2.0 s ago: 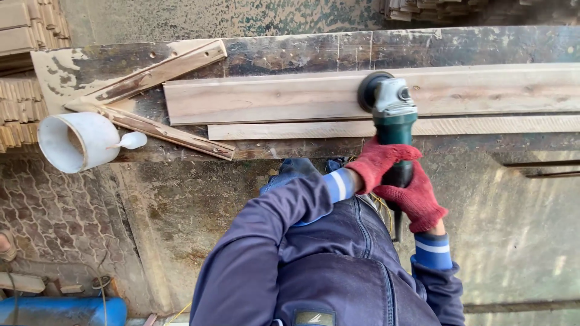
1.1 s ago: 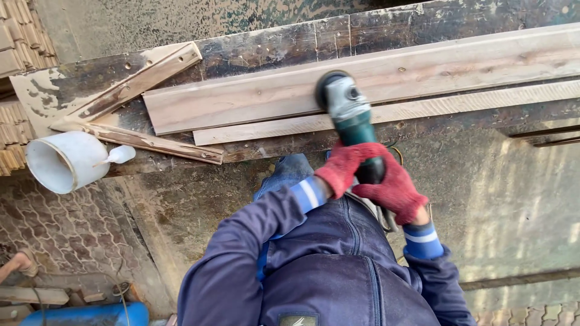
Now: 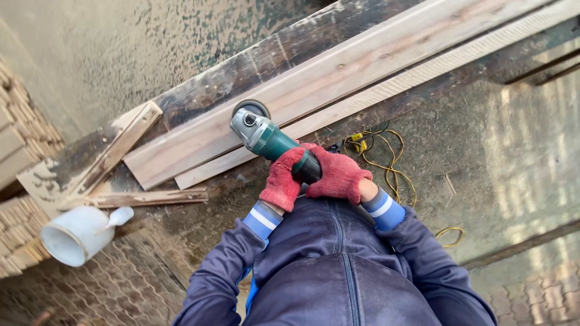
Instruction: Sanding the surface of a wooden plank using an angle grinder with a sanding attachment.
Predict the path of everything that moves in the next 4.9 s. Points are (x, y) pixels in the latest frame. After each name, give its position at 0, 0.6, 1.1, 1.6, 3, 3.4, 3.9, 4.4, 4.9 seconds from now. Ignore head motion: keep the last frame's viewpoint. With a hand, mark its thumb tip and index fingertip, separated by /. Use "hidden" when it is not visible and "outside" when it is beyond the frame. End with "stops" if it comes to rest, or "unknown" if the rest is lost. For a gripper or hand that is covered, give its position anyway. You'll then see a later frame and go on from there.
teal angle grinder with sanding disc: (270, 142) (497, 176) (570, 283) outside hidden (558, 198) outside outside outside
wide pale wooden plank: (331, 74) (331, 74) (350, 65) (365, 24) (321, 87) (332, 77) (371, 78) (383, 53) (371, 77)
left hand: (356, 139)/(352, 132) (478, 204)/(478, 167) (354, 103)/(335, 33) (350, 55)/(338, 44) (345, 80)/(341, 96) (335, 93)/(335, 83) (380, 99)/(372, 72) (393, 79)/(372, 19) (389, 94)/(372, 40)
right hand: (303, 196)/(303, 148) (434, 206)/(461, 178) (502, 284)/(526, 258) (524, 303)/(552, 278) unknown

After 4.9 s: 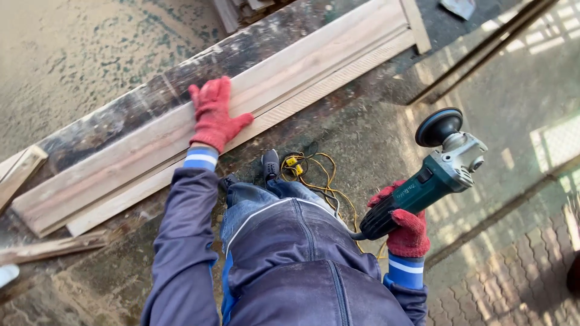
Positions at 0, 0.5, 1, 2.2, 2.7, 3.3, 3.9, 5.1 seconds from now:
teal angle grinder with sanding disc: (430, 183) (323, 173) (150, 210) (113, 193) (84, 211) (37, 235) (71, 214) (87, 193)
wide pale wooden plank: (231, 107) (192, 119) (132, 134) (128, 119) stops
left hand: (255, 120)/(227, 77) (66, 205)/(36, 222) (1, 233)/(1, 234) (114, 200)/(133, 183) (71, 235)/(97, 214) (40, 230)/(61, 219) (77, 209)/(94, 199) (81, 210)/(108, 197)
right hand: (396, 214)/(398, 183) (310, 210)/(306, 175) (155, 252)/(153, 220) (126, 248)/(137, 223) (114, 256)/(125, 231) (58, 287)/(67, 253) (81, 274)/(92, 239) (110, 246)/(124, 221)

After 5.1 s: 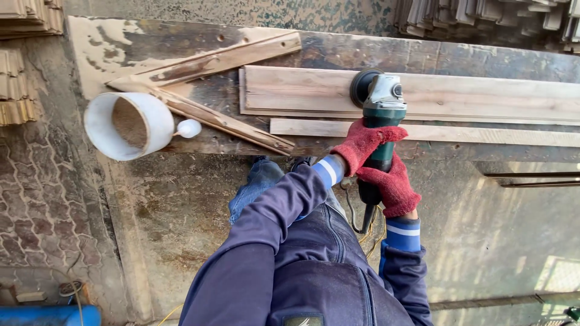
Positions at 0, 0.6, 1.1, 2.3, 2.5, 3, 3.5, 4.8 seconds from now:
teal angle grinder with sanding disc: (382, 124) (277, 116) (260, 118) (302, 125) (357, 121) (288, 117) (362, 117) (275, 109)
left hand: (401, 144)/(393, 140) (292, 128)/(297, 120) (284, 110)/(283, 117) (325, 130)/(318, 123) (379, 131)/(368, 116) (313, 121)/(312, 117) (382, 124)/(371, 117) (303, 106)/(298, 109)
right hand: (353, 175)/(369, 162) (269, 172)/(284, 150) (258, 176)/(271, 151) (291, 183)/(306, 161) (321, 173)/(339, 161) (284, 176)/(300, 153) (325, 166)/(345, 157) (275, 168)/(294, 146)

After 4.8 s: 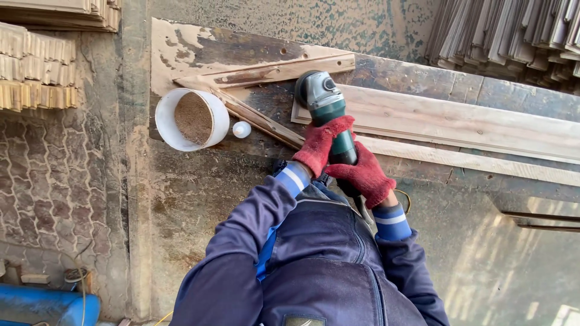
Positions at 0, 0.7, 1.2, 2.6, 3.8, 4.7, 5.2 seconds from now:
teal angle grinder with sanding disc: (330, 118) (345, 119) (475, 142) (486, 262) (481, 273) (502, 253) (427, 170)
wide pale wooden plank: (494, 127) (494, 127) (494, 127) (495, 98) (484, 110) (491, 130) (491, 130)
left hand: (360, 118)/(350, 120) (373, 124)/(363, 123) (496, 156)/(474, 142) (457, 110)/(466, 76) (439, 132)/(462, 87) (344, 118)/(333, 89) (299, 120)/(288, 97)
right hand: (322, 173)/(339, 155) (333, 174)/(349, 156) (432, 175)/(445, 173) (447, 273)/(456, 258) (445, 286)/(455, 271) (447, 276)/(461, 248) (391, 214)/(394, 193)

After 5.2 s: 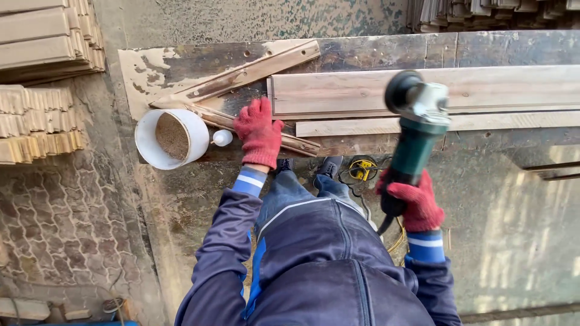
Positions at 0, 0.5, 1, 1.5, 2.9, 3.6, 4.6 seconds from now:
teal angle grinder with sanding disc: (415, 140) (345, 121) (378, 114) (332, 115) (318, 130) stops
left hand: (284, 118)/(269, 98) (372, 132)/(357, 125) (400, 125)/(386, 118) (363, 121)/(349, 120) (342, 149)/(341, 139) (341, 141)/(336, 137) (338, 147)/(340, 144)
right hand: (386, 192)/(388, 170) (337, 178)/(346, 154) (359, 168)/(371, 150) (334, 171)/(340, 145) (324, 187)/(329, 159) (320, 187)/(325, 160) (327, 188)/(334, 163)

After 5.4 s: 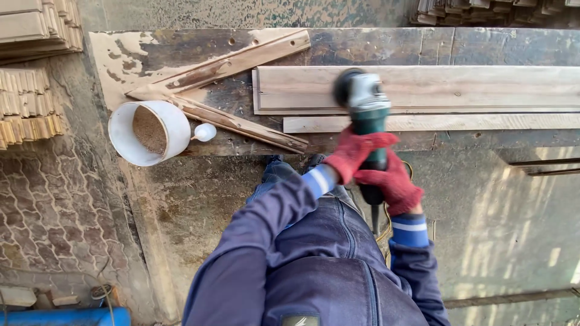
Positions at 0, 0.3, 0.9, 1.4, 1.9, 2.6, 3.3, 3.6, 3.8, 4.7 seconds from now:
teal angle grinder with sanding disc: (370, 122) (414, 134) (345, 131) (292, 128) (420, 117) (422, 112) (302, 107) (387, 108) (458, 118) (449, 121)
left hand: (386, 134)/(376, 124) (438, 153)/(422, 138) (370, 145)/(360, 136) (314, 146)/(313, 136) (441, 133)/(425, 118) (447, 128)/(426, 117) (324, 129)/(324, 116) (408, 121)/(391, 111) (478, 138)/(458, 122) (471, 129)/(449, 121)
right hand: (351, 181)/(364, 157) (382, 185)/(395, 168) (332, 189)/(343, 167) (291, 186)/(301, 157) (393, 171)/(405, 153) (393, 167)/(404, 146) (307, 167)/(313, 138) (372, 167)/(381, 142) (423, 167)/(435, 147) (418, 173)/(429, 154)

